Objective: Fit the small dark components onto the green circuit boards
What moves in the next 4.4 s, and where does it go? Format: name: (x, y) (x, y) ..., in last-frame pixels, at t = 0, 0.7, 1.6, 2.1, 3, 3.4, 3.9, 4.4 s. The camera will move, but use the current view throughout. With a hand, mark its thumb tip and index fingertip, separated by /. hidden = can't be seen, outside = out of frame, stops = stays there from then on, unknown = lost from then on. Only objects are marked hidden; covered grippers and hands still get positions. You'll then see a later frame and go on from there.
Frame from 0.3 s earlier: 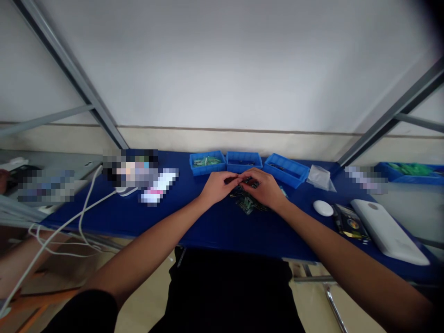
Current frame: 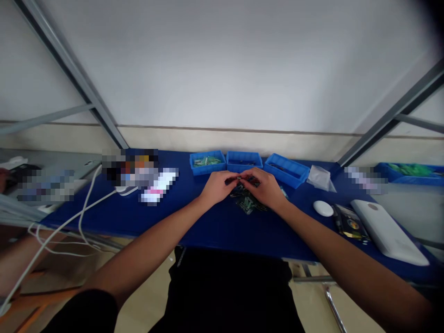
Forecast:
pile of green circuit boards and dark components: (248, 201) (248, 201) (248, 201) (261, 195) (252, 192) (244, 186) stops
left hand: (238, 181)/(243, 178) (240, 180)/(246, 177) (244, 187)/(245, 180) (252, 205)/(254, 185) (252, 215)/(251, 182) (248, 197)/(247, 172) (243, 181)/(244, 175) (241, 178)/(241, 171)
right hand: (243, 181)/(241, 179) (244, 181)/(244, 180) (260, 164)/(256, 163) (257, 174)/(256, 170) (259, 199)/(253, 181) (250, 184)/(246, 181) (247, 179)/(250, 177) (242, 181)/(245, 177)

